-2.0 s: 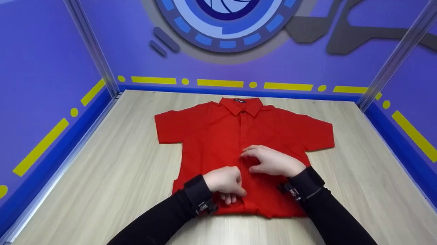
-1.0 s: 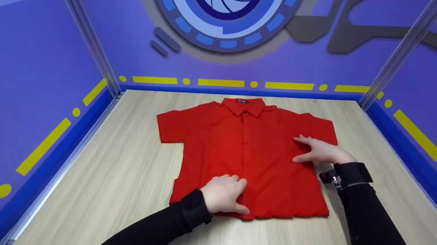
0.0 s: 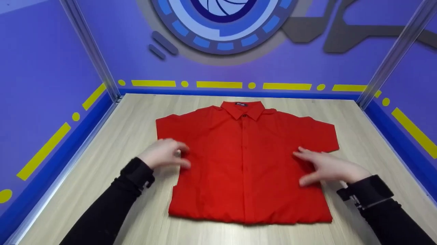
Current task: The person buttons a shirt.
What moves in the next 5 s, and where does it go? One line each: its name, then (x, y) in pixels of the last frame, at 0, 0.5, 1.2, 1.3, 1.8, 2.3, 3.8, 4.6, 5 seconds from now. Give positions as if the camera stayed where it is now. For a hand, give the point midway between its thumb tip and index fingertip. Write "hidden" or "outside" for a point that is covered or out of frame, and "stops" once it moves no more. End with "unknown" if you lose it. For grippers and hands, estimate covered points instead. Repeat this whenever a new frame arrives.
left hand: (191, 160) (180, 144) (186, 152) (187, 152) (196, 167) (213, 163) (238, 136) (242, 133) (243, 135)
right hand: (300, 168) (313, 150) (308, 159) (308, 159) (306, 169) (288, 166) (255, 138) stops

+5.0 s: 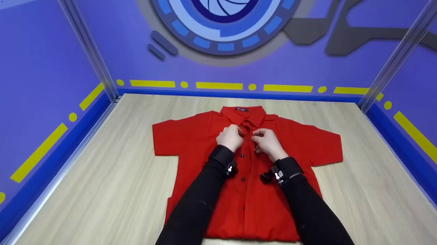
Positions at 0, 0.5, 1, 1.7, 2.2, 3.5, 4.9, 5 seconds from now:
left hand: (243, 138) (245, 137) (247, 135) (249, 130) stops
right hand: (254, 138) (254, 136) (255, 133) (255, 130) (252, 129) (253, 131) stops

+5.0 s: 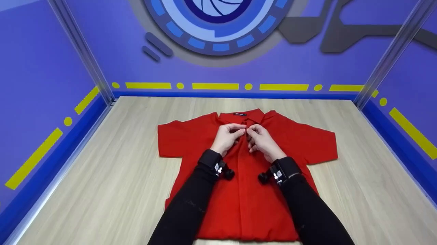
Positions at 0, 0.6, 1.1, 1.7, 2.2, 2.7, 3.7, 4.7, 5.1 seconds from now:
left hand: (247, 131) (247, 130) (247, 132) (247, 137) (246, 141) stops
right hand: (249, 133) (250, 131) (249, 135) (248, 138) (249, 140) stops

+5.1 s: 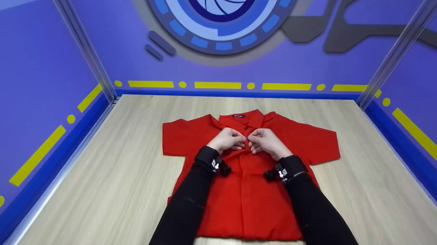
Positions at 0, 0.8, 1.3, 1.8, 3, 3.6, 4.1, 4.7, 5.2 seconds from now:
left hand: (248, 143) (247, 138) (243, 135) (241, 150) (247, 155) (248, 153) (245, 156) (246, 154) (246, 150)
right hand: (250, 141) (251, 138) (250, 138) (249, 139) (251, 156) (253, 155) (255, 155) (250, 154) (248, 149)

